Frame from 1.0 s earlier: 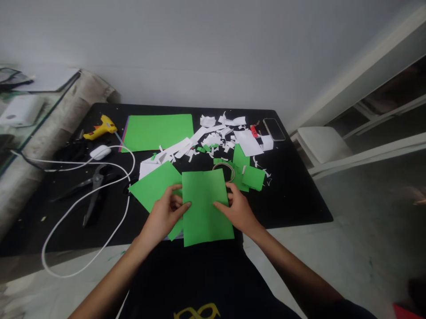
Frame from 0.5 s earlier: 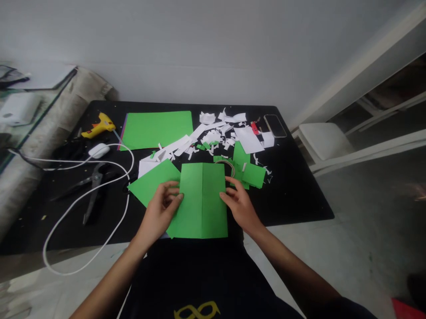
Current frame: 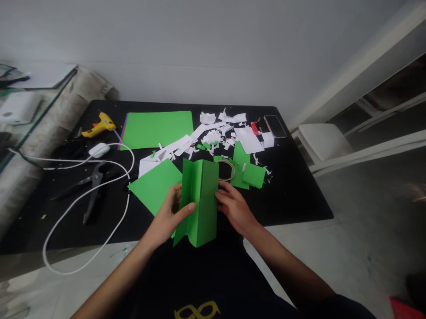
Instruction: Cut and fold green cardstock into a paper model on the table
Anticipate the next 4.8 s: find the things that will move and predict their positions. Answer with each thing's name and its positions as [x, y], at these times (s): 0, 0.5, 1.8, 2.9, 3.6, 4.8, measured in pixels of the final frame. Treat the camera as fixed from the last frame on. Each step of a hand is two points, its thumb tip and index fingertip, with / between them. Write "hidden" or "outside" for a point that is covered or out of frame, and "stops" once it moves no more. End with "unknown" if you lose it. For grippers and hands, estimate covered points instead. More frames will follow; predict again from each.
left hand: [195, 201]/[190, 188] [188, 199]/[185, 193] [177, 196]/[175, 192] [168, 198]/[167, 193] [171, 195]/[178, 187] [190, 196]/[198, 192]
right hand: [214, 192]/[212, 184] [218, 190]/[219, 182] [236, 193]/[232, 190] [233, 188]/[229, 182] [240, 177]/[224, 177] [204, 193]/[207, 182]

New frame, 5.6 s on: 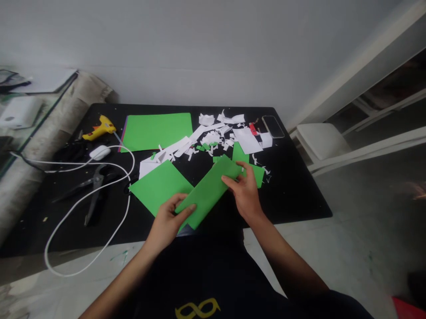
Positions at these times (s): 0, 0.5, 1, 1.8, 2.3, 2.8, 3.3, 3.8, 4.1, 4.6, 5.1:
creased green cardstock sheet: [208, 192] [198, 192] [198, 195] [200, 214] [198, 219] [193, 217] [193, 216] [194, 214] [198, 217] [186, 209] [189, 210]
left hand: [198, 205]/[195, 202] [173, 190]/[166, 182] [178, 193]/[165, 181] [182, 197]/[173, 183] [181, 191]/[176, 188] [184, 196]/[183, 187] [183, 195]/[181, 190] [179, 197]/[181, 189] [178, 215]/[197, 194] [171, 191]/[175, 191] [169, 190]/[171, 188]
right hand: [222, 175]/[236, 163] [221, 193]/[226, 177] [214, 207]/[217, 189] [205, 220]/[194, 201] [193, 212]/[187, 196] [202, 209]/[196, 200] [201, 202]/[199, 198] [202, 203]/[199, 197] [203, 193]/[197, 193] [215, 180]/[197, 187] [214, 185]/[203, 192]

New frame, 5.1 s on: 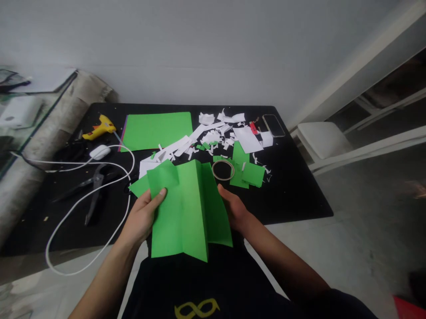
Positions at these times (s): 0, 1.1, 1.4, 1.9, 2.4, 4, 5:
creased green cardstock sheet: [189, 209] [185, 207] [185, 206] [192, 204] [201, 203] [203, 198] [194, 211]
left hand: [169, 189]/[171, 187] [170, 204]/[170, 195] [174, 208]/[175, 196] [176, 199]/[183, 197] [187, 197]/[188, 191] [181, 192]/[176, 183] [183, 199]/[182, 201]
right hand: [214, 185]/[203, 191] [211, 190]/[205, 178] [204, 201]/[205, 194] [212, 193]/[211, 198] [219, 187]/[215, 185] [218, 186]/[212, 186] [196, 204]/[208, 178]

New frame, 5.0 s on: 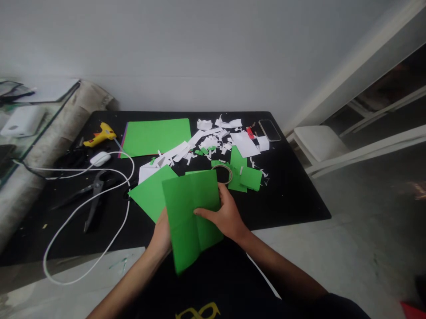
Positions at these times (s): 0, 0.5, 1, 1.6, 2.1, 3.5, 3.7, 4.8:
creased green cardstock sheet: [192, 216] [197, 218] [197, 207] [194, 210] [197, 211] [198, 216] [198, 208] [202, 201]
left hand: [181, 204]/[180, 206] [189, 204]/[191, 202] [172, 194]/[172, 191] [189, 208]/[179, 198] [185, 208]/[173, 216] [182, 218]/[180, 209] [181, 216]/[178, 213] [182, 208]/[182, 194]
right hand: [194, 209]/[206, 183] [220, 186]/[203, 187] [218, 190]/[208, 207] [202, 206]/[205, 190] [206, 204]/[207, 189] [212, 217]/[211, 205] [212, 216]/[212, 209] [212, 193]/[217, 189]

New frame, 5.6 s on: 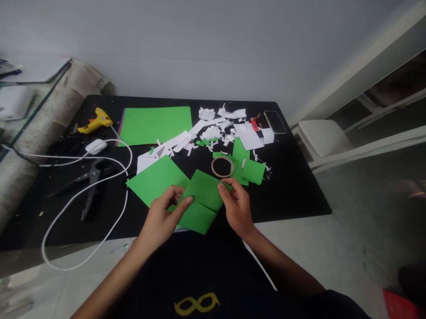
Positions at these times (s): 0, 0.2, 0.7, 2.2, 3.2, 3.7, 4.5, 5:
creased green cardstock sheet: [200, 203] [200, 202] [193, 204] [201, 200] [199, 208] [197, 216] [202, 215] [196, 216]
left hand: [191, 197]/[186, 199] [188, 195]/[184, 200] [182, 186]/[178, 188] [192, 200]/[192, 194] [182, 197]/[173, 208] [178, 198]/[186, 199] [187, 197]/[187, 196] [186, 201]/[183, 201]
right hand: [218, 183]/[218, 185] [219, 183]/[219, 191] [209, 204]/[210, 179] [207, 197]/[209, 186] [209, 197]/[208, 193] [222, 194]/[210, 206] [205, 202]/[208, 195] [204, 198]/[206, 197]

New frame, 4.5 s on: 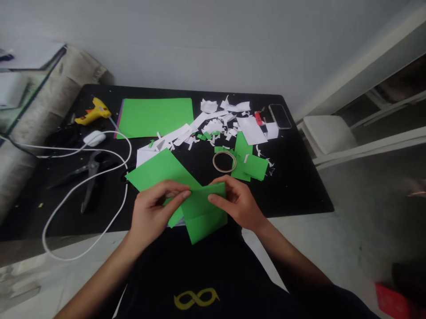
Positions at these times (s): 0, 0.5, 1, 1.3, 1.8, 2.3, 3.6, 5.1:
creased green cardstock sheet: [202, 211] [196, 212] [195, 215] [198, 212] [199, 209] [202, 208] [190, 208] [200, 194]
left hand: [187, 192]/[187, 191] [186, 196]/[183, 196] [179, 191]/[179, 194] [186, 190]/[188, 191] [183, 185]/[183, 186] [179, 200]/[167, 209] [171, 182]/[168, 201] [195, 181]/[193, 177]
right hand: [205, 198]/[209, 190] [205, 194]/[207, 192] [206, 190]/[208, 189] [208, 187]/[209, 191] [204, 196]/[209, 201] [210, 189]/[214, 181] [203, 189]/[204, 189] [221, 186]/[212, 177]

